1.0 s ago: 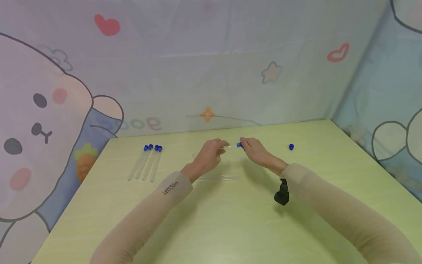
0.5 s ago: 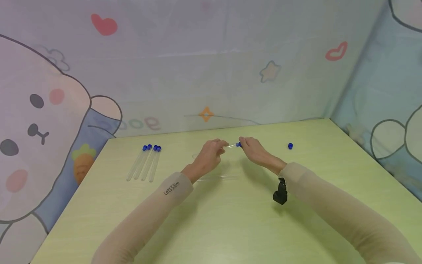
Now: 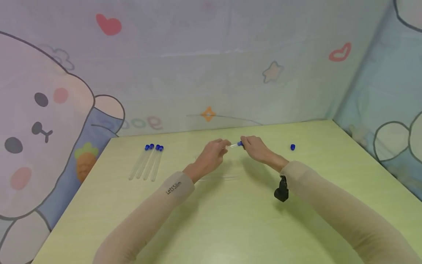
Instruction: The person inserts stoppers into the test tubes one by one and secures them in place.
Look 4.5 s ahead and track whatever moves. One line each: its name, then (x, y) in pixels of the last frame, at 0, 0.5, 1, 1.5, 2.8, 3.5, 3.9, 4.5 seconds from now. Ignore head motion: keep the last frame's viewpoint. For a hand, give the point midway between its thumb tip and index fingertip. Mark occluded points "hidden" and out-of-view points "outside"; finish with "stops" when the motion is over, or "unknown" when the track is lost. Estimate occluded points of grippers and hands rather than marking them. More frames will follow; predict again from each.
clear test tube: (218, 150) (217, 151) (186, 148) (165, 148) hidden (159, 164) stops
blue stopper: (240, 144) (236, 140) (201, 135) (175, 139) (166, 146) stops
left hand: (226, 148) (225, 146) (195, 142) (174, 145) (167, 153) (187, 150) (212, 158) (224, 174)
right hand: (241, 143) (243, 139) (275, 137) (282, 144) (286, 146) stops

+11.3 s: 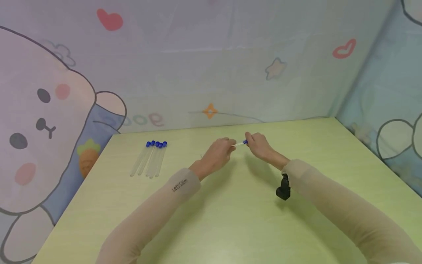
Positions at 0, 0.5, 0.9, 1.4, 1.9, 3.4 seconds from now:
clear test tube: (224, 148) (221, 150) (203, 145) (184, 145) (173, 144) (161, 157)
blue stopper: (245, 142) (239, 138) (218, 132) (197, 134) (185, 134) hidden
left hand: (233, 146) (226, 145) (211, 139) (193, 140) (181, 140) (170, 148)
right hand: (245, 140) (245, 136) (249, 137) (256, 137) (261, 136) (263, 136)

